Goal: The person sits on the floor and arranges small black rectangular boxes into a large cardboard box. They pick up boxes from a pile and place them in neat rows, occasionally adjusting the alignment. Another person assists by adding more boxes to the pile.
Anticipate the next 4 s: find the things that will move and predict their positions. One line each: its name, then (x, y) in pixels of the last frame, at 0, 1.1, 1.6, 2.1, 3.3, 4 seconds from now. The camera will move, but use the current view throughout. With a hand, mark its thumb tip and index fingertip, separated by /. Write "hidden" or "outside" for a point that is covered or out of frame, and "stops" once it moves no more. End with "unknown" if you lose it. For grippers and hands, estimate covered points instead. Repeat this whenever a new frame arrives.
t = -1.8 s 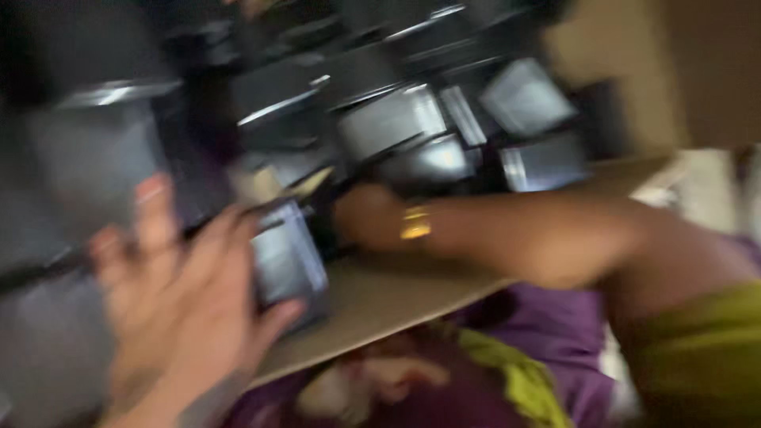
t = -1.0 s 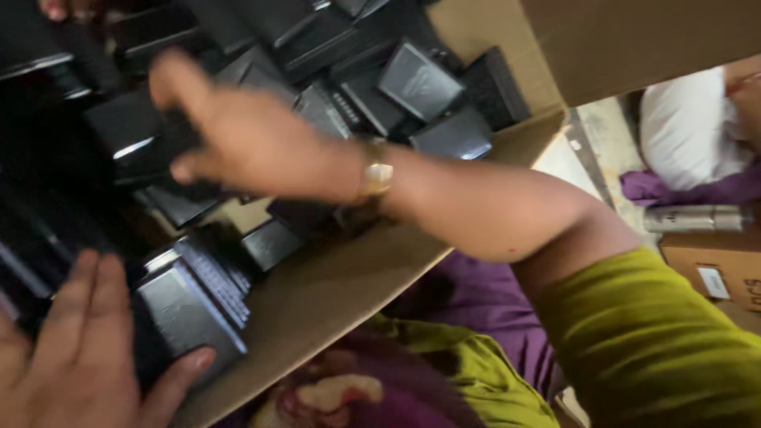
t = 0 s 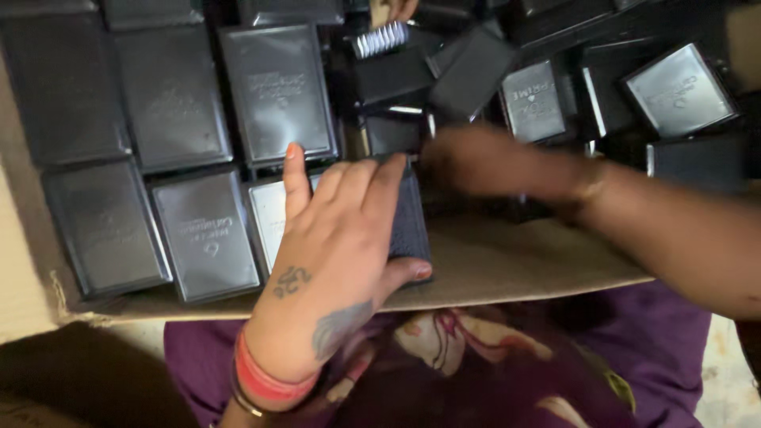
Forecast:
small black Prime box: hidden hidden (473, 95) (461, 75) (444, 100) (449, 104)
left hand: (424, 271)/(392, 156) (418, 285)/(388, 167) (422, 287)/(396, 168) (419, 286)/(394, 171) (417, 285)/(392, 170) (411, 283)/(399, 162)
right hand: (426, 177)/(412, 167) (426, 210)/(414, 183) (413, 192)/(429, 162) (443, 126)/(425, 100) (459, 157)/(459, 144) (460, 201)/(475, 177)

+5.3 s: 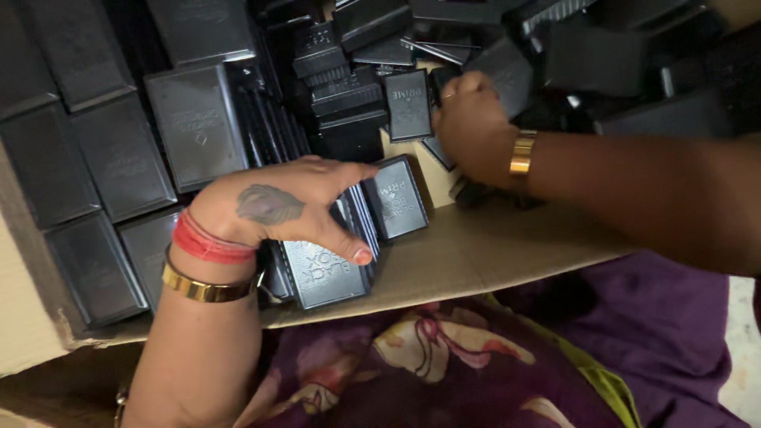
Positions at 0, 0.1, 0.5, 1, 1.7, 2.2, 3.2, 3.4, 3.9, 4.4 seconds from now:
black Cartamundi box: (452, 95) (454, 96) (402, 208) (399, 209) (399, 209) (399, 209) hidden hidden hidden hidden
black box embossed Black Box Prime: hidden hidden hidden hidden hidden (424, 41) (398, 218) (400, 215) (400, 215) hidden
black Cartamundi box: hidden hidden hidden hidden hidden hidden (597, 53) (597, 53) (487, 128) (398, 227)
left hand: (363, 264)/(374, 170) (366, 263)/(375, 173) (369, 261)/(364, 145) (368, 264)/(373, 159) (364, 264)/(378, 175) (363, 262)/(377, 179) (371, 260)/(369, 133) (371, 263)/(389, 177) (372, 261)/(375, 145) (373, 263)/(382, 134)
right hand: (471, 139)/(453, 107) (473, 115)/(460, 91) (396, 183)/(367, 153) (477, 124)/(466, 109) (421, 106)/(435, 85) (449, 86)/(441, 47) (422, 224)/(404, 180) (443, 156)/(433, 142) (508, 114)/(474, 95) (390, 161)/(396, 134)

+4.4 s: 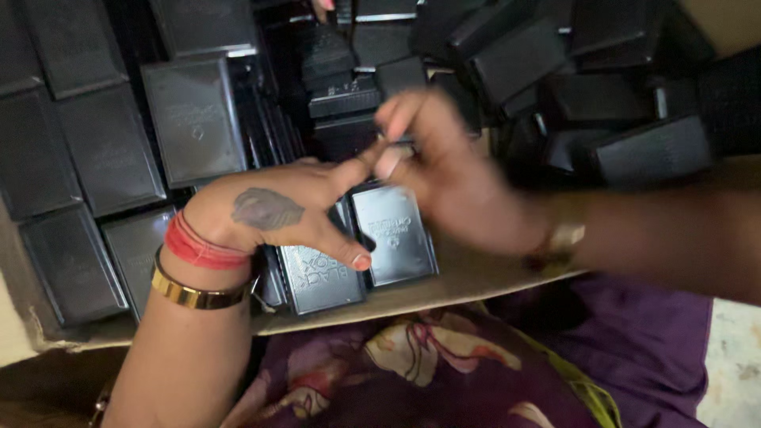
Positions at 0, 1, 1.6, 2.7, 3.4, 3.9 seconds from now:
small black Prime box: hidden hidden hidden (339, 100) (353, 108) (334, 129)
left hand: (366, 270)/(380, 138) (368, 269)/(384, 119) (381, 283)/(395, 190) (399, 297)/(407, 200) (392, 295)/(392, 197) (395, 303)/(397, 202)
right hand: (388, 167)/(396, 140) (400, 250)/(423, 153) (388, 138)/(377, 114) (371, 152)/(366, 99) (348, 122)/(342, 140) (332, 140)/(330, 151)

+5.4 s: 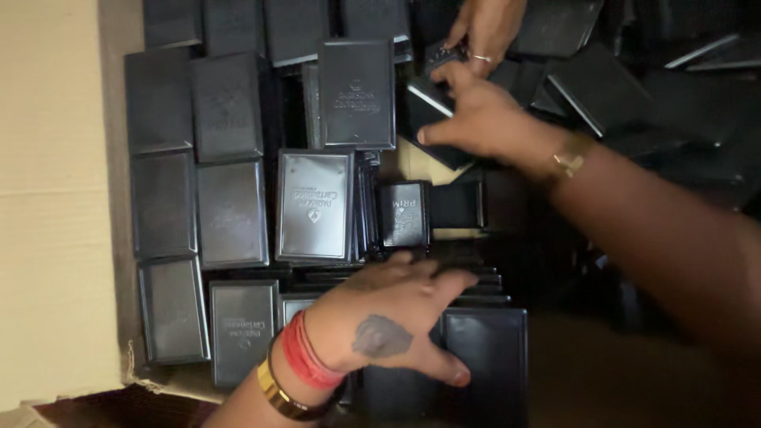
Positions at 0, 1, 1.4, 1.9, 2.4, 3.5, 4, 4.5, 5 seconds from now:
black rectangular box: (457, 204) (457, 204) (457, 204) (442, 216) (448, 227) hidden hidden hidden hidden
black plastic box: hidden hidden hidden hidden hidden (498, 188) (499, 184) (413, 202) (398, 213)
left hand: (459, 386)/(464, 278) (456, 362)/(458, 262) (452, 348)/(443, 267) (502, 123)/(447, 59) (419, 104)/(332, 38) (416, 113)/(351, 69) (404, 129)/(359, 85) (391, 113)/(357, 82) (399, 123)/(356, 82)
right hand: (424, 143)/(439, 87) (375, 80)/(332, 106) (472, 116)/(428, 125) (465, 199)/(424, 218) (477, 194)/(431, 217) (426, 204)/(429, 188) (503, 188)/(490, 171) (397, 179)/(398, 175) (398, 172)/(392, 204)

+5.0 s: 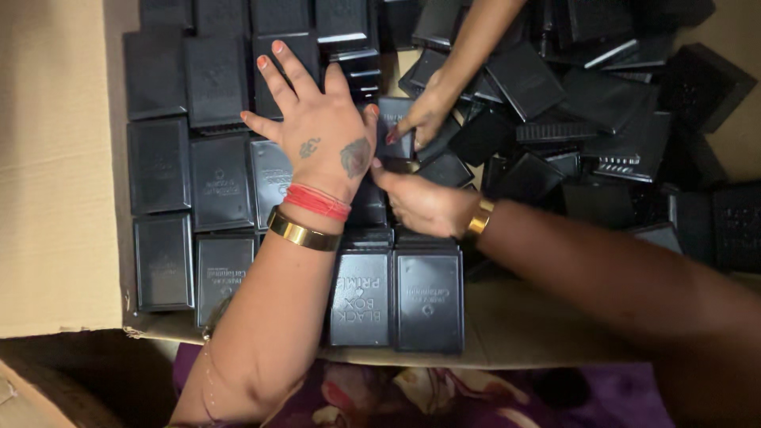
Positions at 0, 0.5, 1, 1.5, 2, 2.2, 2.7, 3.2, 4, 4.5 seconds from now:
black plastic box: (371, 196) (370, 200) (368, 200) (367, 201) (364, 180) (364, 180) (364, 180) hidden hidden hidden
glossy black box: (446, 172) (446, 172) (446, 172) (446, 172) (446, 172) (446, 172) (436, 185) (390, 147) (359, 190) (359, 190)
small black box: hidden hidden hidden hidden hidden hidden hidden hidden (476, 232) (461, 236)
right hand: (372, 161)/(368, 192) (371, 161)/(372, 178) (370, 162)/(374, 176) (367, 162)/(357, 182) (391, 163)/(391, 173) (434, 176)/(427, 167) (437, 194)/(426, 170) (391, 143)/(390, 99) (391, 150)/(390, 133) (461, 253)/(459, 254)

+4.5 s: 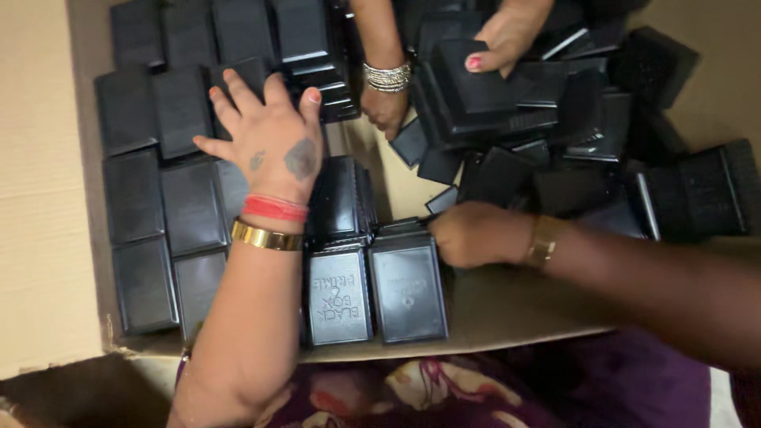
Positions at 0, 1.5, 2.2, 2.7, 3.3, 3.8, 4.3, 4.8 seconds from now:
small black box: (446, 232) (386, 192) (395, 191) hidden hidden hidden hidden hidden
small black box: hidden (446, 154) (429, 163) (394, 191) (395, 192) hidden hidden hidden
small black box: hidden hidden hidden (445, 144) (443, 157) (391, 191) (395, 193) hidden
small black Cartamundi box: hidden hidden hidden hidden hidden (457, 119) (441, 131) (394, 190)
left hand: (313, 94)/(274, 83) (317, 101)/(279, 84) (325, 120)/(282, 90) (325, 119)/(282, 88) (328, 119)/(284, 94) (330, 117)/(280, 82) stops
right hand: (449, 248)/(448, 250) (400, 205)/(402, 190) (446, 173)/(435, 143) (410, 204)/(400, 154) (443, 156)/(429, 136) (400, 197)/(417, 163) (444, 144)/(442, 121) (442, 133)/(437, 99)

